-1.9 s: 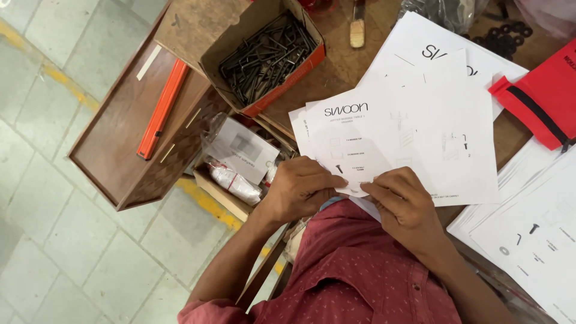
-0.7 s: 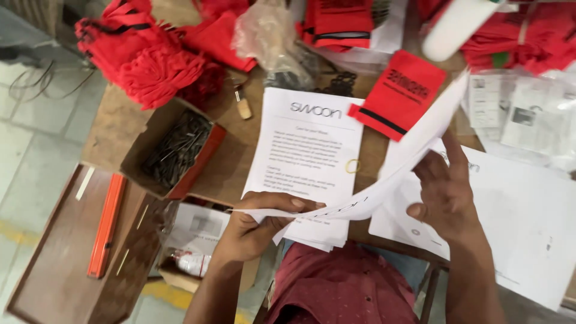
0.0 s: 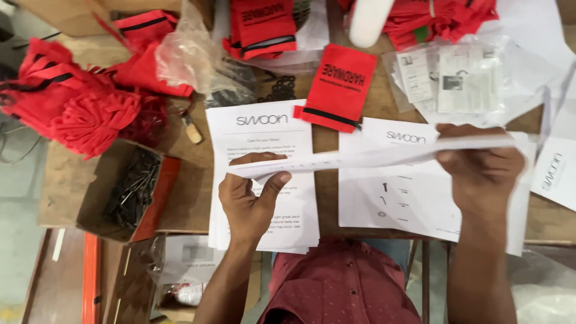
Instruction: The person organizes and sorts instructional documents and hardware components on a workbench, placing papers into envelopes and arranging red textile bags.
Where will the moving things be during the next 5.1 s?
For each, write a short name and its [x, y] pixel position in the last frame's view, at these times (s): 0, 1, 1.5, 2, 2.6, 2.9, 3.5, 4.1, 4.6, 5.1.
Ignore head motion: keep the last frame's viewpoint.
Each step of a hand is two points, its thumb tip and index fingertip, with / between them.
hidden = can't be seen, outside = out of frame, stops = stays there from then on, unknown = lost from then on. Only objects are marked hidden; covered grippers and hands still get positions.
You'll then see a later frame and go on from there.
white printed sheets, folded together: [369, 157] [383, 150] [385, 152] [347, 170] [339, 173] [344, 174] [342, 172] [354, 181] [362, 180] [386, 186]
left hand: [288, 178]/[273, 161] [300, 147]/[296, 127] [300, 153]/[300, 139] [298, 153]/[299, 138] [297, 153]/[299, 141] [297, 152]/[298, 141] [296, 150]/[296, 138] [344, 146]/[356, 121] [340, 147]/[355, 122] [350, 152]/[381, 134]
right hand: [435, 153]/[453, 140] [450, 162]/[461, 144] [430, 178]/[434, 156] [377, 215]/[350, 198] [352, 213]/[346, 171] [331, 167]/[336, 128] [340, 149]/[346, 124] [352, 151]/[353, 136] [408, 210]/[413, 198] [395, 172]/[400, 157]

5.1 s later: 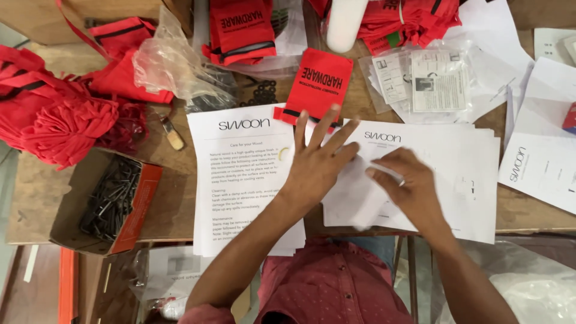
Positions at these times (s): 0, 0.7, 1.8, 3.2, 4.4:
white printed sheets, folded together: [364, 187] [366, 191] [361, 191] [357, 196] [354, 205]
left hand: [328, 156]/[356, 137] [320, 172]/[333, 175] [347, 203]/[345, 183] [338, 204]/[336, 193] [330, 210]/[330, 204]
right hand: [372, 174]/[375, 159] [405, 184]/[391, 173] [374, 172]/[374, 166] [377, 189]/[375, 173] [371, 191]/[374, 187]

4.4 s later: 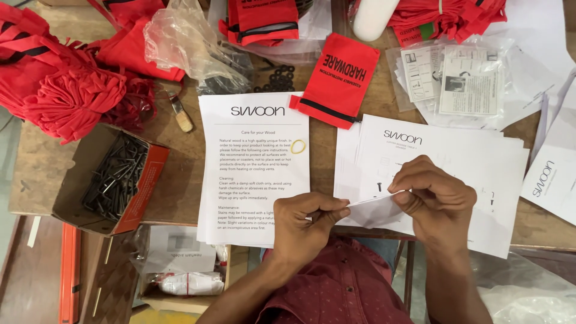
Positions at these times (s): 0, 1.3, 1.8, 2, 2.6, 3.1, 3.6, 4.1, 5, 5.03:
white printed sheets, folded together: [372, 207] [369, 203] [366, 208] [380, 198] [419, 143] [423, 141] [414, 142] [415, 191] [400, 191] [399, 191]
red HARDWARE fabric pouch: [340, 80] [340, 80] [340, 80] [340, 80] [368, 70] [376, 120] [369, 127] [363, 127] [364, 121] [365, 121]
left hand: [344, 209]/[345, 203] [353, 206]/[351, 187] [322, 192]/[332, 190] [346, 160]/[344, 154] [369, 127]/[367, 120] [381, 161]/[376, 160] [372, 171]/[373, 152] [375, 162]/[376, 156] [389, 150]/[386, 149] [390, 149]/[387, 147]
right hand: [393, 195]/[397, 190] [390, 193]/[395, 192] [400, 211]/[404, 202] [398, 204]/[404, 187] [410, 175]/[412, 162] [408, 168]/[408, 162] [419, 166]/[418, 165] [417, 213]/[426, 197] [395, 209]/[395, 196] [392, 209]/[392, 196]

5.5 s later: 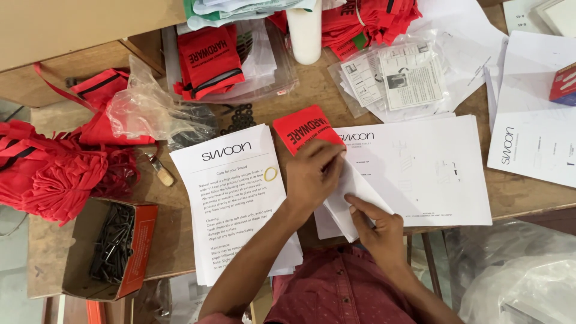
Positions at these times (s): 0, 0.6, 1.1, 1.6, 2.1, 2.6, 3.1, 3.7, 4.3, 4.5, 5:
white printed sheets, folded together: [353, 196] [365, 186] [366, 177] [367, 180] [368, 185] [378, 191] [370, 180] [215, 89] hidden hidden hidden
red HARDWARE fabric pouch: [308, 135] [332, 124] [318, 122] [310, 127] [311, 123] [336, 154] [322, 158] [198, 74] [199, 95] stops
Swoon assembly diagram sheet: [409, 173] [409, 173] [409, 173] [409, 173] [409, 173] [409, 173] [409, 173] [409, 173] [409, 173] [405, 170] [395, 169]
left hand: [341, 154]/[342, 148] [329, 172]/[307, 140] [329, 172]/[327, 159] [351, 175]/[317, 148] [350, 176]/[340, 158] [354, 182]/[326, 162] [345, 190]/[323, 161] [273, 254]/[261, 216] [271, 255]/[272, 241] [270, 249]/[265, 239] [268, 239]/[265, 233]
right hand: [353, 210]/[350, 195] [366, 198]/[366, 182] [391, 198]/[390, 184] [393, 197]/[391, 190] [385, 203]/[382, 196] [381, 193]/[379, 189] [366, 186]/[367, 169] [241, 75]/[245, 78] [355, 201]/[354, 185] [342, 220]/[340, 198] [340, 232]/[335, 210]

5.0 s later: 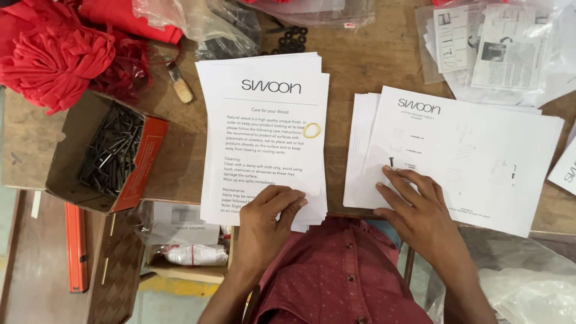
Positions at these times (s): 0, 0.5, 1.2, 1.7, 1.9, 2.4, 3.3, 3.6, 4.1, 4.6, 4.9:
yellow rubber band: [311, 131] [311, 131] [316, 122] [367, 35] outside stops
Swoon wood care sheet: [268, 151] [267, 148] [269, 152] [272, 149] [271, 149] [270, 152] [230, 177] [211, 165] [315, 166] [337, 122] [346, 103]
Swoon assembly diagram sheet: [464, 159] [464, 161] [464, 161] [465, 161] [466, 163] [461, 163] [305, 158] [278, 167] [289, 237] [313, 216] [321, 212]
left hand: [302, 203]/[299, 194] [302, 196]/[300, 190] [307, 203]/[303, 195] [307, 198]/[302, 191] [307, 197]/[304, 191] [305, 196]/[301, 192] [281, 242]/[287, 240] [284, 233]/[282, 239] [229, 295]/[228, 281] [286, 262]/[258, 259] [254, 294]/[236, 279]
right hand: [379, 213]/[381, 187] [393, 204]/[390, 183] [330, 128]/[325, 120] [391, 116]/[399, 89] [392, 120]/[400, 87] [393, 116]/[401, 94] [243, 141]/[235, 139] [220, 152]/[208, 127] [444, 132]/[376, 146] [393, 220]/[363, 189] [397, 184]/[377, 169]

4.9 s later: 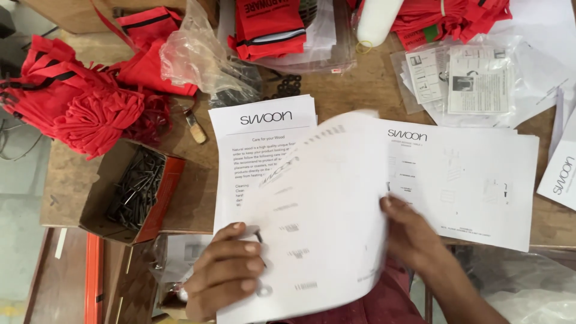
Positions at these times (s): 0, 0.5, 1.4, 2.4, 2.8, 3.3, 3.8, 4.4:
Swoon wood care sheet: [328, 133] [364, 130] [401, 120] hidden hidden hidden hidden hidden
Swoon assembly diagram sheet: [311, 225] [373, 159] [401, 134] [380, 162] [344, 174] [340, 174] [347, 182] [343, 179]
left hand: [250, 296]/[234, 282] [258, 188]/[262, 145] [299, 148]/[283, 137] [294, 151]/[293, 141] stops
right hand: [382, 200]/[366, 190] [441, 163]/[449, 151] [457, 147]/[466, 135] [468, 173]/[469, 151] [372, 216]/[347, 198] [363, 223]/[335, 204] [330, 172]/[332, 136] [346, 163]/[354, 143]

